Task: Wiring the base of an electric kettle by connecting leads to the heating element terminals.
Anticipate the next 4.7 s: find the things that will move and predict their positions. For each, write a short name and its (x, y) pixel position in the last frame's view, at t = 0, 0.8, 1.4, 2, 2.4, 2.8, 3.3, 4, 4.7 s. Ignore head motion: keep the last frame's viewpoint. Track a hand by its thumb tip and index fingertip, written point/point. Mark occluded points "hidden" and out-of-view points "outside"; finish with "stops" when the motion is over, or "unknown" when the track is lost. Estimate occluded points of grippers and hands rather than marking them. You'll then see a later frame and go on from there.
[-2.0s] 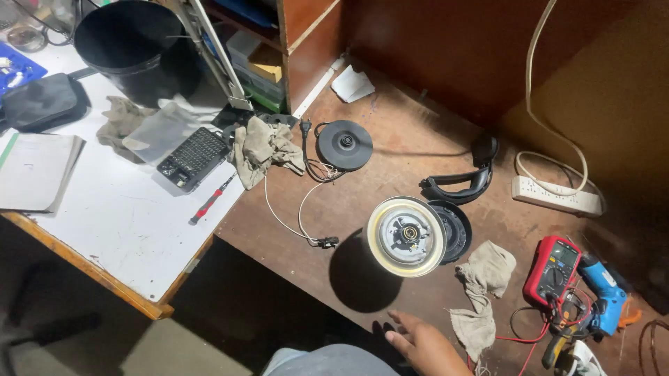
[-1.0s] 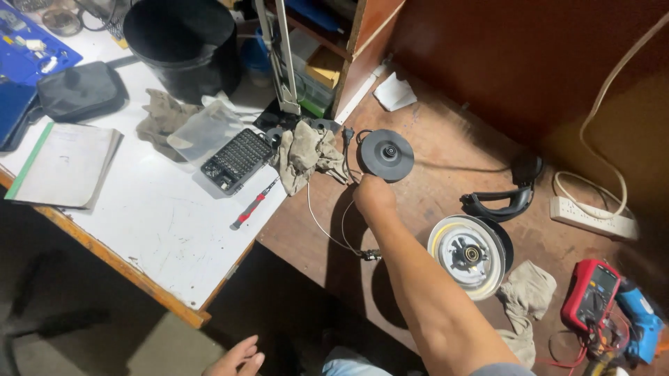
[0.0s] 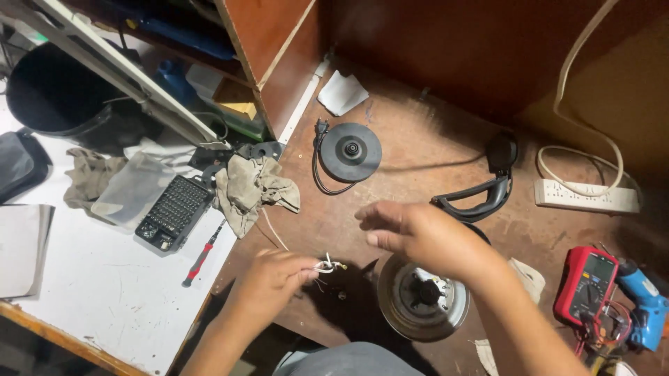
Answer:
white wire leads with small black switch: (314, 266) (346, 317) (397, 341) (427, 326) (419, 319) (423, 310) (425, 308) (447, 295) (449, 295)
left hand: (317, 276)/(323, 269) (364, 371)/(361, 335) (401, 338)/(407, 331) (433, 313)/(435, 305) (420, 296)/(432, 295) (434, 301)/(437, 298) (428, 302)/(431, 296) (441, 309)/(446, 286) (443, 291)/(449, 289)
right hand: (369, 239)/(359, 221) (373, 356)/(369, 362) (419, 349)/(417, 356) (443, 322)/(441, 338) (441, 323)/(452, 339) (443, 323)/(448, 337) (453, 314)/(448, 313) (454, 290)/(452, 297) (459, 295)/(452, 288)

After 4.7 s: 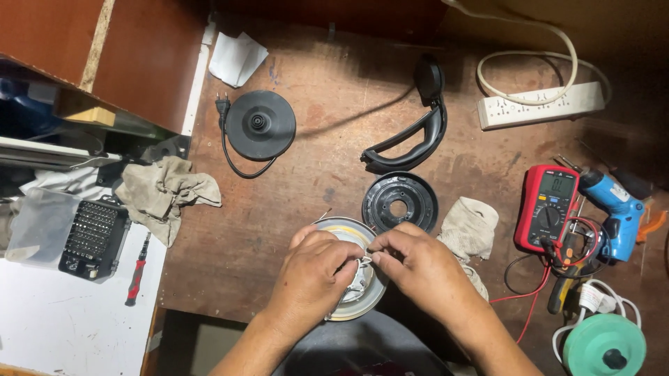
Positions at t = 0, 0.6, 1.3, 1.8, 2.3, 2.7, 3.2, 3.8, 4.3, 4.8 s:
white wire leads with small black switch: (363, 262) (357, 265) (355, 265) (351, 269) (362, 278) (364, 278) (350, 274) (355, 272) (353, 269) (302, 272)
black kettle thermostat coupler: (338, 266) (338, 266) (338, 266) (338, 266) hidden hidden hidden (344, 275) (334, 279) (242, 257)
left hand: (353, 261)/(358, 258) (347, 260)/(354, 254) (348, 259)/(350, 259) (346, 263)/(351, 258) (359, 288)/(367, 254) (356, 279)/(362, 249) (349, 267)/(352, 273) (339, 280)/(351, 265) (342, 298)/(345, 268) (247, 270)/(245, 246)
right hand: (376, 259)/(370, 253) (366, 269)/(366, 257) (366, 267)/(367, 259) (358, 269)/(356, 258) (366, 266)/(359, 246) (364, 269)/(359, 260) (359, 274)/(353, 262) (364, 274)/(360, 265) (363, 276)/(361, 268) (358, 277)/(355, 268)

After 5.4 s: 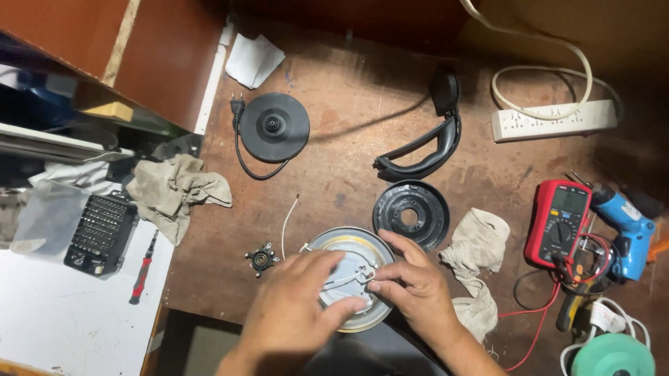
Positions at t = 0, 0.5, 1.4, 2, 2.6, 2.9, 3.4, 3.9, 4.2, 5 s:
white wire leads with small black switch: (334, 282) (307, 257) (304, 258) (304, 258) (302, 257) (293, 249) (298, 287) stops
left hand: (362, 305)/(342, 258) (358, 277)/(357, 286) (356, 275)/(351, 292) (355, 277)/(361, 288) (357, 279)/(364, 287) (344, 278)/(347, 262) (254, 296)/(245, 269) (266, 284)/(270, 265) (255, 292)/(263, 276) (256, 279)/(255, 250)
right hand: (371, 283)/(373, 282) (376, 282)/(373, 270) (383, 268)/(380, 250) (382, 270)/(372, 261) (381, 269)/(371, 260) (391, 269)/(376, 258) (422, 277)/(412, 259) (384, 273)/(385, 259) (382, 270)/(381, 265) (399, 318)/(399, 308)

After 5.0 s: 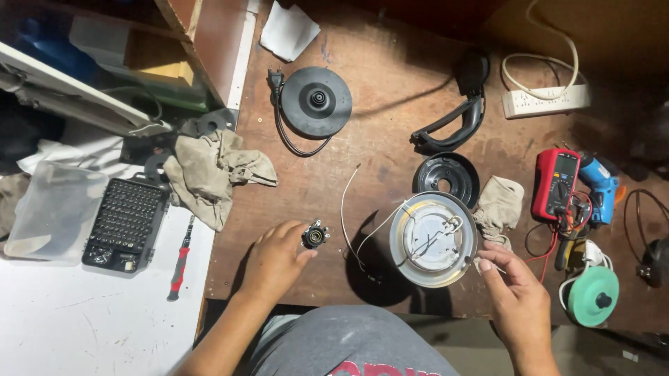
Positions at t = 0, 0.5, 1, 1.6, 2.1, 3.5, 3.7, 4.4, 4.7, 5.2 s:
white wire leads with small black switch: (374, 261) (374, 261) (374, 261) (374, 261) (379, 231) (369, 226) (381, 220) (365, 235) (360, 241) (364, 217)
black kettle thermostat coupler: (314, 236) (310, 235) (306, 231) (301, 231) stops
left hand: (313, 254)/(308, 226) (318, 255)/(301, 216) (321, 246)/(308, 217) (422, 284)/(418, 262) (394, 212)/(393, 214) (450, 266)/(438, 264) (464, 266)/(454, 264) (441, 257)/(436, 264) (439, 251)/(433, 254) (445, 248)/(434, 257)
right hand: (484, 264)/(478, 257) (477, 277)/(473, 268) (469, 273)/(465, 265) (468, 277)/(464, 267) (466, 278)/(460, 267) (469, 266)/(458, 250) (453, 269)/(439, 259) (453, 263)/(450, 258) (467, 251)/(460, 242) (457, 256)/(451, 248)

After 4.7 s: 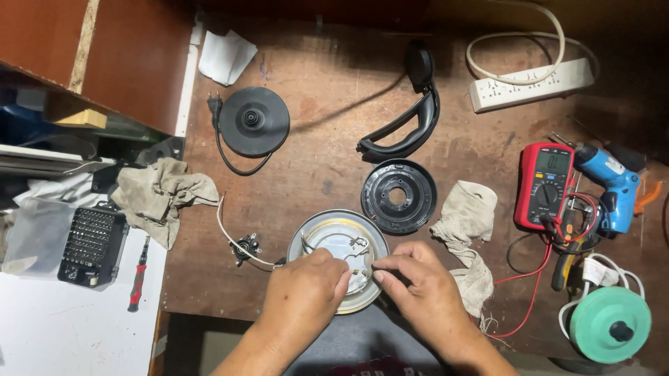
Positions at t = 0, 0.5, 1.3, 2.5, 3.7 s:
white wire leads with small black switch: (280, 262) (292, 235) (296, 234) (278, 250) (278, 263)
left hand: (347, 275)/(340, 278) (353, 272)/(338, 282) (353, 274)/(338, 278) (351, 269)/(351, 266) (350, 266)/(350, 264)
right hand: (377, 276)/(374, 264) (371, 281)/(364, 271) (372, 283)/(366, 273) (367, 271)/(360, 266) (365, 269)/(360, 263)

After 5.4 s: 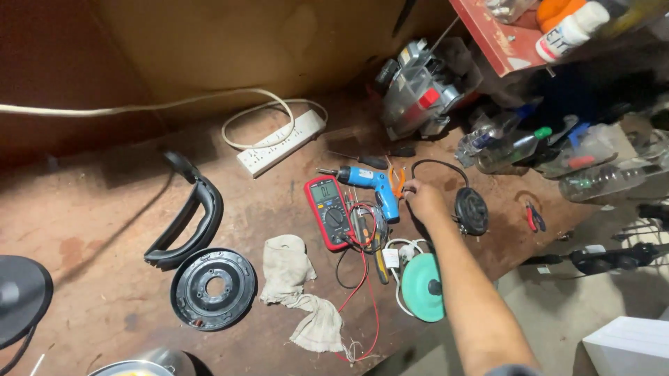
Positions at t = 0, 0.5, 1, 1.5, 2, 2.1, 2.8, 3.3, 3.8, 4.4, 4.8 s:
orange-handled long-nose pliers: (397, 181) (397, 169) (429, 174) outside outside outside outside outside outside outside outside
right hand: (406, 191)/(403, 186) (409, 195)/(396, 175) (447, 189)/(454, 184) outside outside outside outside outside outside outside outside

